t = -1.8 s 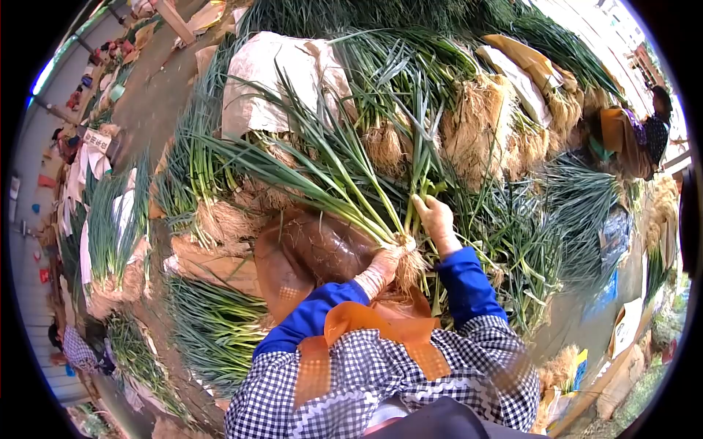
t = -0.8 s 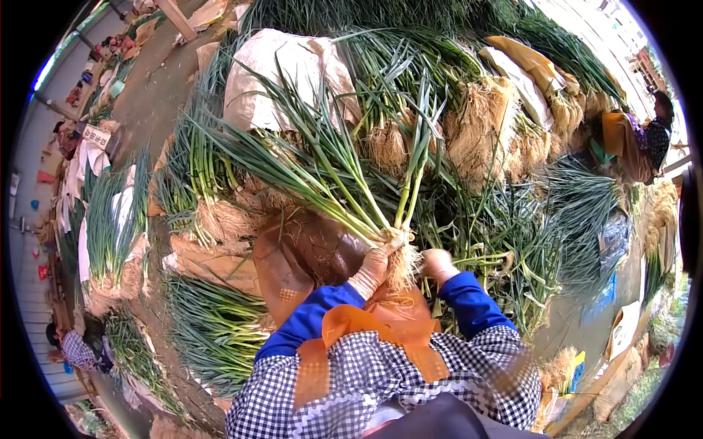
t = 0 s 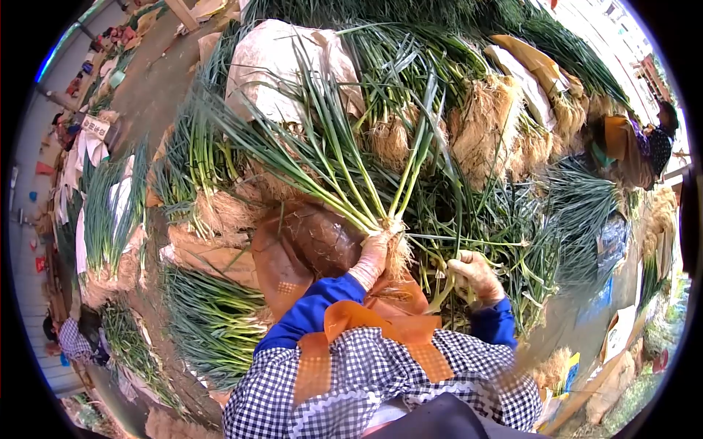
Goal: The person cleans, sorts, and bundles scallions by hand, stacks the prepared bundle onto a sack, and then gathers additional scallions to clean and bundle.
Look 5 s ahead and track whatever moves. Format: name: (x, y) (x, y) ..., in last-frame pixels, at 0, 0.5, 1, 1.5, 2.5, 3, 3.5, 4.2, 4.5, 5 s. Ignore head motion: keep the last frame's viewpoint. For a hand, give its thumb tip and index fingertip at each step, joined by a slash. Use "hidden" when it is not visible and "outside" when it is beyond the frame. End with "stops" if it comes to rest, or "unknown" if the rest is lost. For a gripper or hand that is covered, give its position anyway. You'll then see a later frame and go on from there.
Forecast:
bunch of scallions: (346, 179) (341, 182) (346, 182) (344, 178) (348, 175) (286, 150) (347, 184) stops
left hand: (396, 226)/(397, 221) (389, 230)/(399, 227) (386, 226)/(398, 222) (390, 219)/(393, 211) (386, 225)/(397, 216) (309, 218)/(330, 192) (397, 236)/(405, 230) (397, 232)/(400, 226) (391, 226)/(393, 222) (388, 226)/(399, 223)
right hand: (449, 265)/(452, 271) (407, 198)/(396, 210) (434, 223)/(429, 220) (423, 274)/(431, 270) (407, 201)/(408, 205) (436, 124)/(435, 132) (420, 188)/(416, 199) (413, 185)/(420, 191) (397, 231)/(402, 236) (420, 179)/(401, 188)

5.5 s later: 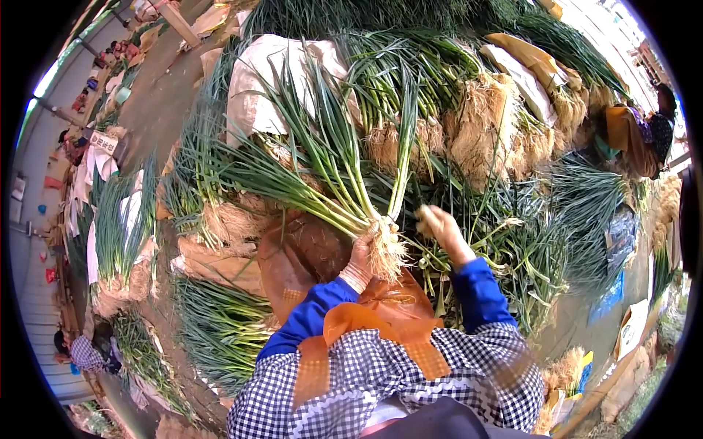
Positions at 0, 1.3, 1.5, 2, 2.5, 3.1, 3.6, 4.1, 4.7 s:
bunch of scallions: (338, 184) (339, 190) (341, 189) (344, 187) (342, 176) (273, 165) (325, 190) (336, 194) (338, 190)
left hand: (375, 225)/(388, 219) (389, 238)/(394, 232) (392, 237)/(396, 229) (389, 235)/(395, 229) (386, 235)/(394, 227) (351, 211)/(366, 194) (379, 227)/(388, 215) (389, 236)/(395, 227) (387, 232)/(396, 226)
right hand: (426, 211)/(419, 218) (447, 222)/(459, 227) (397, 228)/(398, 227) (429, 225)/(428, 222) (393, 215)/(393, 217) (433, 121)/(446, 125) (422, 183)/(424, 189) (407, 179)/(417, 186) (415, 166)/(397, 176)

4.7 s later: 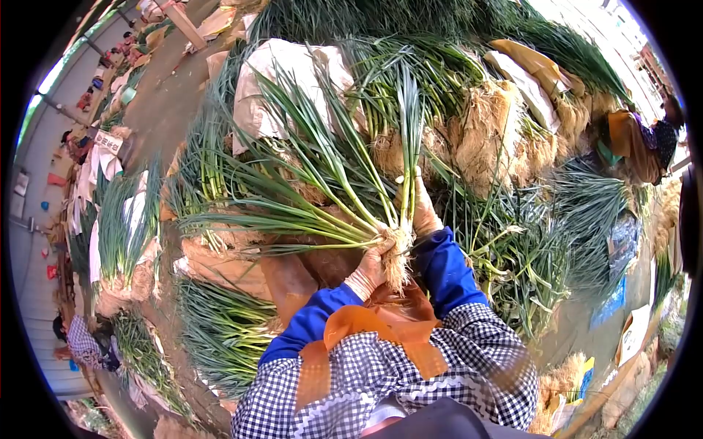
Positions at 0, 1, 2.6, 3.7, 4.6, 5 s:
bunch of scallions: (343, 195) (339, 191) (346, 199) (325, 185) (354, 195) (353, 193)
left hand: (390, 238)/(399, 231) (376, 226)/(380, 218) (393, 255)/(404, 242) (370, 228)/(384, 211) (399, 238)/(404, 230) (393, 237)/(397, 226)
right hand: (420, 172)/(401, 182) (439, 258)/(444, 258) (415, 217)/(405, 221) (454, 161)/(450, 169) (440, 247)/(437, 253) (418, 217)/(420, 210)

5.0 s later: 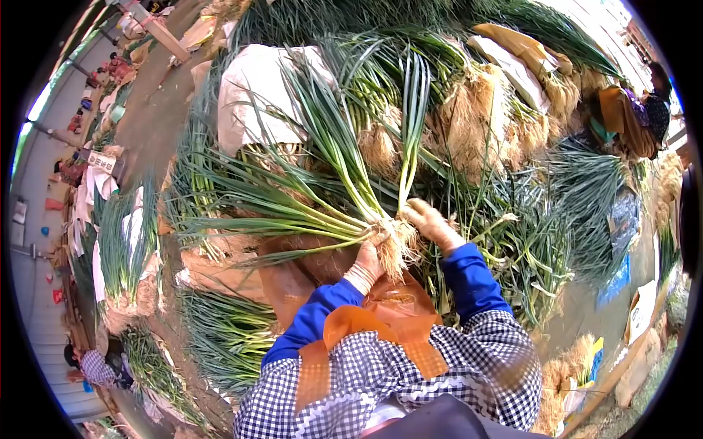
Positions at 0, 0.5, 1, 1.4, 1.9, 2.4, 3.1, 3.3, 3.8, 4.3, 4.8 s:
bunch of scallions: (341, 192) (337, 189) (333, 200) (335, 195) (320, 195) (336, 198) (336, 201) (333, 199) (331, 199) (329, 201) (326, 202)
left hand: (385, 232)/(388, 221) (373, 224)/(379, 214) (379, 243)/(382, 228) (379, 246)/(384, 227) (364, 234)/(376, 220) (372, 248)/(381, 229) (369, 251)/(381, 233) (361, 238)/(374, 233) (350, 229)/(371, 220) (362, 242)/(367, 223) (361, 244)/(363, 230)
right hand: (408, 211)/(410, 203) (441, 265)/(444, 259) (391, 210)/(395, 209) (391, 214)/(395, 215) (431, 187)/(424, 187) (396, 234)/(393, 220) (395, 232)/(388, 220) (395, 233)/(392, 233) (437, 265)/(441, 258) (402, 292)/(408, 294) (381, 239)/(376, 241)

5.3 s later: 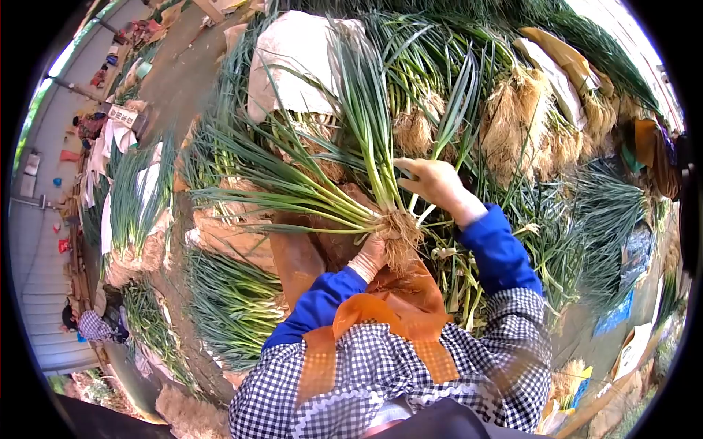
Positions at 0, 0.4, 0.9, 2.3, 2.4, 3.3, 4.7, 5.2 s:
bunch of scallions: (360, 184) (353, 186) (354, 189) (156, 238) (127, 252) (247, 348) hidden hidden
tan woven sack: (233, 237) (233, 237) (233, 237) (233, 237) (233, 237) (233, 237) (261, 318) (265, 322)
left hand: (395, 232)/(398, 213) (392, 235)/(396, 223) (383, 236)/(389, 222) (91, 312)/(97, 281) (73, 341)/(67, 312) (286, 330)/(283, 321) (276, 373)/(274, 376) (282, 406)/(291, 406)
right hand: (403, 183)/(400, 164) (422, 152)/(424, 151) (444, 225)/(437, 225) (440, 201)/(445, 198) (434, 203)/(441, 200) (458, 217)/(462, 218) (256, 228)/(260, 217) (253, 218)/(254, 214)

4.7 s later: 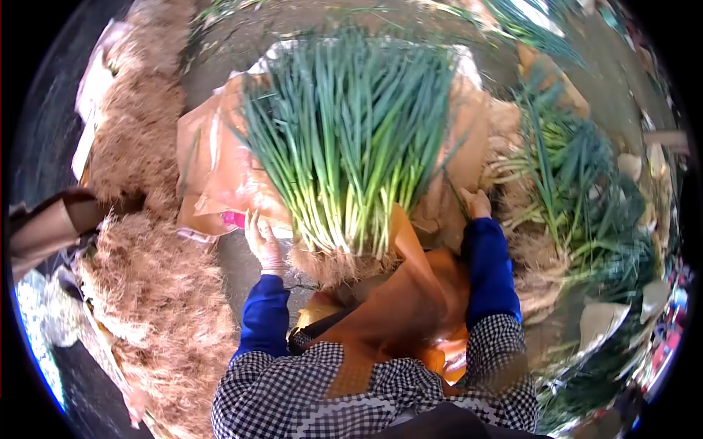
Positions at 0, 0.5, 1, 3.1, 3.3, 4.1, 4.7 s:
pile of cleaned scallions: (346, 159) (346, 159) (346, 159) (192, 398) (128, 421) (97, 279) (99, 301)
tan woven sack: (346, 176) (332, 173) (336, 175) (109, 429) hidden (73, 324) (78, 333)
left hand: (268, 220)/(259, 210) (203, 188)/(205, 194) (233, 211)/(233, 208) unknown
right hand: (467, 187)/(474, 188) (480, 188)/(482, 187) (459, 212)/(464, 209) (237, 386)/(205, 347) (159, 390)/(141, 373) (264, 247)/(265, 210) (491, 276)/(496, 264)

